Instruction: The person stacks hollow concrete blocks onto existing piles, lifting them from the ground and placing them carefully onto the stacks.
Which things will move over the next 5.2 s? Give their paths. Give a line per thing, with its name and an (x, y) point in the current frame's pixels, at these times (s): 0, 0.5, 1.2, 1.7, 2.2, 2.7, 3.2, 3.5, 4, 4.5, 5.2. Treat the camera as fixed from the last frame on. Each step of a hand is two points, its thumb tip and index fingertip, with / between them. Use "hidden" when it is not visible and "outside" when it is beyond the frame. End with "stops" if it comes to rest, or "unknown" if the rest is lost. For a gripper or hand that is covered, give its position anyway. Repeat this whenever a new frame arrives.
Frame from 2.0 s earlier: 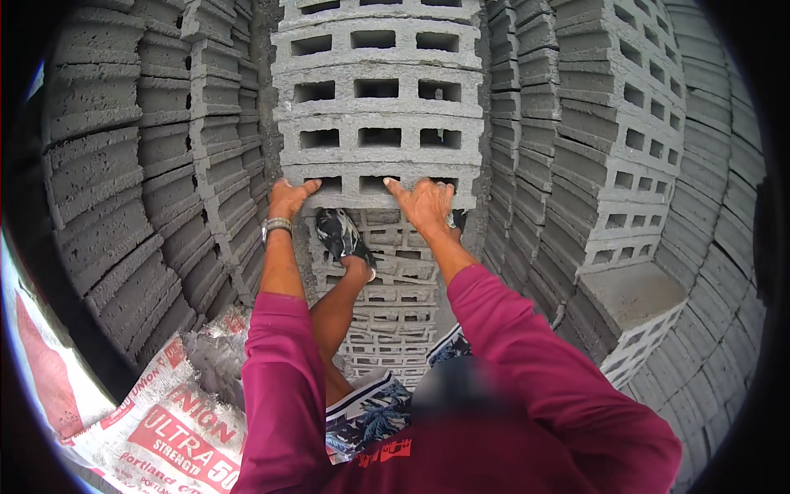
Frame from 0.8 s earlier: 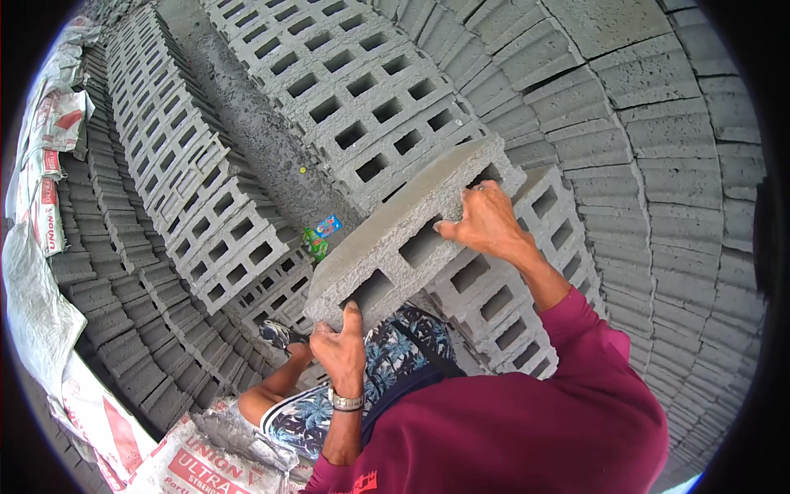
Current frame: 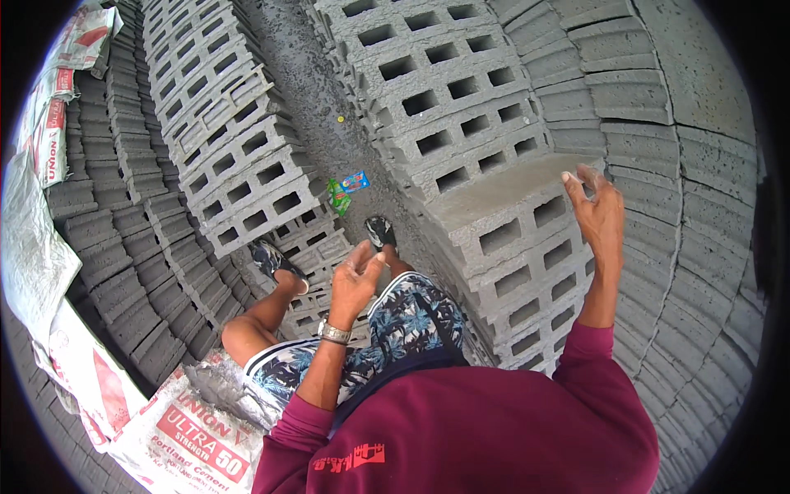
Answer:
gray hollow concrete block: (255, 220) (265, 219) (283, 231) (333, 229) (511, 164) (527, 167) stops
gray hollow concrete block: (239, 194) (239, 194) (239, 194) (239, 194) (239, 194) (239, 194) (239, 194) (247, 204) (267, 199) (269, 222) (503, 122)
left hand: (377, 257)/(364, 245) (223, 243)/(217, 248) (242, 268)/(237, 280) (247, 298)/(240, 298) (440, 200)/(419, 223) (447, 213)/(428, 227) (210, 217)/(200, 228) (215, 220)/(210, 228) (227, 232)/(223, 245) (201, 293)/(196, 288) (437, 152)/(415, 180)
right hand: (559, 178)/(576, 173) (275, 223)/(298, 213) (300, 221)/(317, 217) (359, 220)/(389, 211) (543, 162)/(559, 165) (555, 163)/(574, 153) (264, 187)/(281, 181) (247, 194)/(270, 188) (282, 186)/(299, 182) (285, 206)/(314, 191) (534, 118)/(554, 123)

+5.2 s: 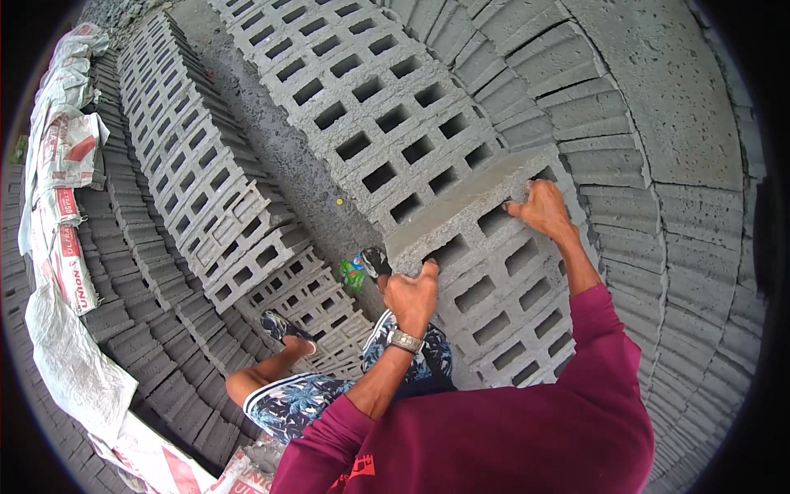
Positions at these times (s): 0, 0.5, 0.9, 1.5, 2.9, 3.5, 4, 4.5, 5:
gray hollow concrete block: (243, 275) (243, 275) (243, 275) (255, 278) (455, 173) (459, 177) (458, 169) (468, 170) (450, 171)
left hand: (427, 265)/(413, 288) (386, 291)/(377, 287) (227, 309)/(230, 312) (233, 302)/(233, 306) (390, 231)/(372, 262) (393, 228)/(382, 257) (362, 215)/(369, 231) (160, 297)/(164, 293) (270, 384)/(274, 392)
right hand: (511, 208)/(531, 204) (506, 204)/(525, 191) (278, 276)/(294, 264) (259, 273)/(278, 267) (485, 168)/(508, 165) (477, 171)/(498, 166) (471, 165)/(492, 161) (483, 163)/(507, 151) (475, 163)/(499, 148)

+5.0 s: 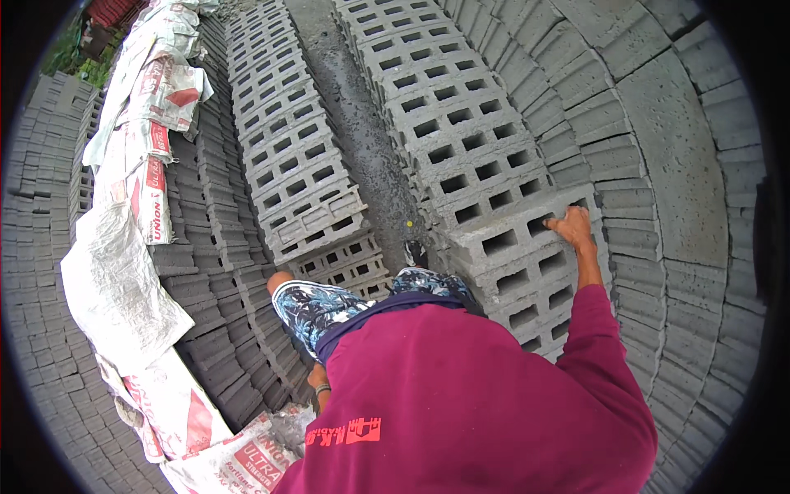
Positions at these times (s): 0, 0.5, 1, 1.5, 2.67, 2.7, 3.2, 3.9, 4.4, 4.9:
gray hollow concrete block: (533, 226) (542, 228) (549, 224) stops
ladder-shaped metal frame tool: (316, 219) (316, 219) (316, 219) (327, 223) (269, 204) (266, 204) (258, 213) (254, 215) (257, 208) (284, 177)
left hand: (318, 360)/(318, 369) (235, 335)/(236, 333) (259, 240)/(260, 239) (324, 249)/(325, 251) (360, 223)/(353, 228) (360, 224)/(353, 230) (362, 221)/(354, 228) (352, 222)/(351, 227) (351, 221)/(351, 227) (357, 227)/(351, 235)
right hand: (551, 224)/(569, 217) (553, 227)/(573, 220) (413, 187)/(424, 182) (364, 226)/(363, 214) (282, 218)/(296, 225) (281, 217)/(296, 224) (274, 224)/(288, 227) (266, 226)/(281, 232) (274, 223)/(287, 228) (290, 176)/(306, 191)

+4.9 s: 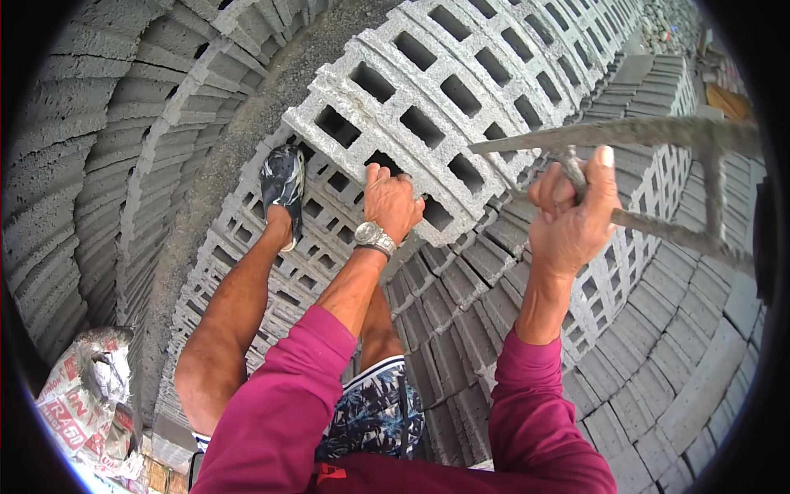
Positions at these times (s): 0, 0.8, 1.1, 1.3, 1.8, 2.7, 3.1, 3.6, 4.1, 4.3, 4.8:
gray hollow concrete block: (383, 168) (383, 168) (383, 168) (383, 168) (383, 168) (383, 166) (375, 178) (376, 176) (388, 175) (372, 169) (342, 170)
ladder-shaped metal frame tool: (642, 179) (577, 144) (653, 193) (555, 107) (516, 84) (486, 55) (478, 64) (661, 279) (592, 272) (562, 256) (566, 253)
left hand: (419, 202)/(399, 195) (426, 199)/(406, 191) (416, 201)/(396, 195) (427, 201)/(406, 193) (423, 201)/(405, 194) (426, 199)/(406, 189) (414, 210)/(397, 203) (407, 202)/(386, 196) (452, 239)/(429, 216) (439, 231)/(407, 217) (399, 234)/(368, 228)
right hand: (610, 154)/(569, 198) (507, 179)/(491, 204) (605, 167)/(566, 212) (484, 153)/(471, 183) (492, 139)/(475, 175) (461, 111)/(449, 147) (445, 121)/(438, 154) (592, 249)/(566, 262) (532, 264)/(506, 266) (515, 254)/(491, 254) (528, 245)/(505, 243)

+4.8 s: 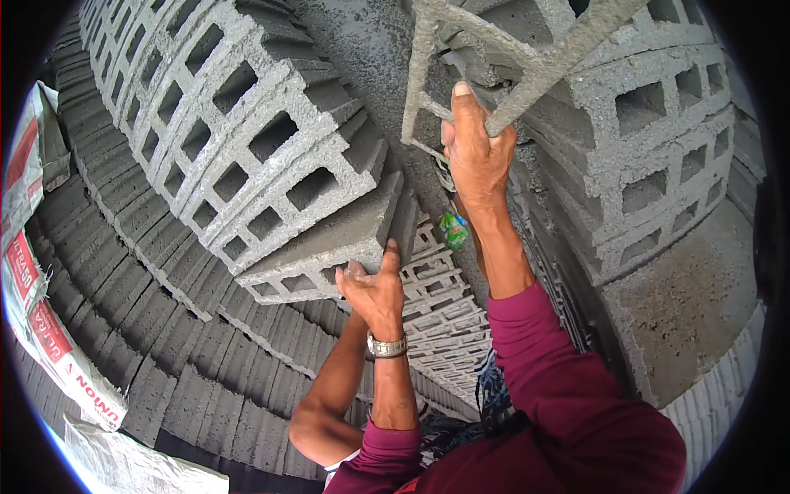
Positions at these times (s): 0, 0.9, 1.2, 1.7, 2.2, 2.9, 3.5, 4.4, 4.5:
ladder-shaped metal frame tool: (481, 43) (444, 79) (422, 93) (479, 30) (72, 313) (86, 321) (73, 298) (127, 101) (182, 55)
left hand: (385, 248)/(372, 265) (398, 255)/(381, 276) (405, 259)/(387, 281) (381, 232)/(354, 233) (376, 184)/(351, 173) (365, 180)/(357, 169) (367, 184)/(355, 174) (372, 184)/(348, 169) (373, 180)/(347, 165)
right hand: (460, 93)/(441, 132) (430, 126)/(429, 155) (424, 135)/(427, 159) (428, 104)/(434, 151) (73, 303)/(121, 309) (84, 317)/(122, 313) (86, 289)/(132, 290) (187, 156)/(253, 167) (245, 127)/(292, 142)

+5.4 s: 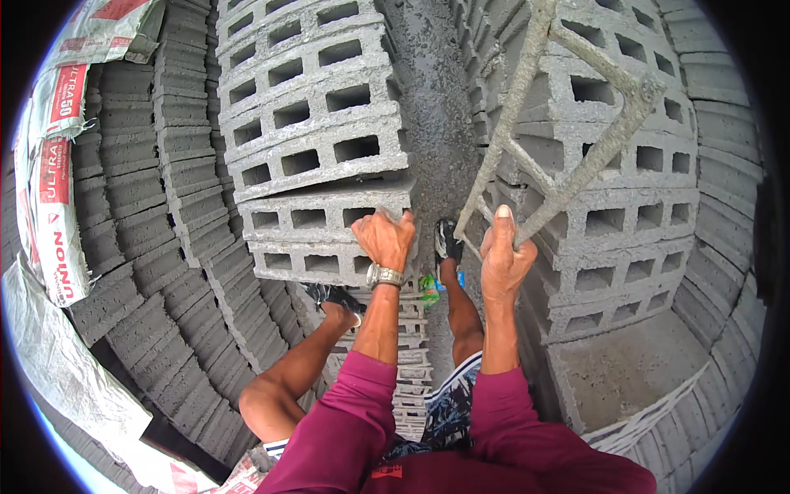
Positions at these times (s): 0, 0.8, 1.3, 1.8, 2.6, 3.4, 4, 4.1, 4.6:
ladder-shaped metal frame tool: (549, 136) (488, 118) (507, 106) (472, 22) outside outside outside outside (455, 58)
left hand: (406, 211)/(388, 221) (374, 224)/(352, 246) (395, 216)/(369, 234) (405, 144)/(383, 154) (412, 140)/(395, 150) (410, 145)/(389, 155) (416, 161)/(395, 170) (415, 164)/(394, 174) (404, 179)/(381, 190)
right hand: (501, 208)/(485, 239) (455, 146)/(449, 165) (477, 142)/(462, 168) (447, 28)/(458, 82) (293, 15)/(320, 55) (375, 36)/(396, 78) (482, 28)/(494, 93) (510, 60)/(514, 124) (452, 98)/(447, 142)

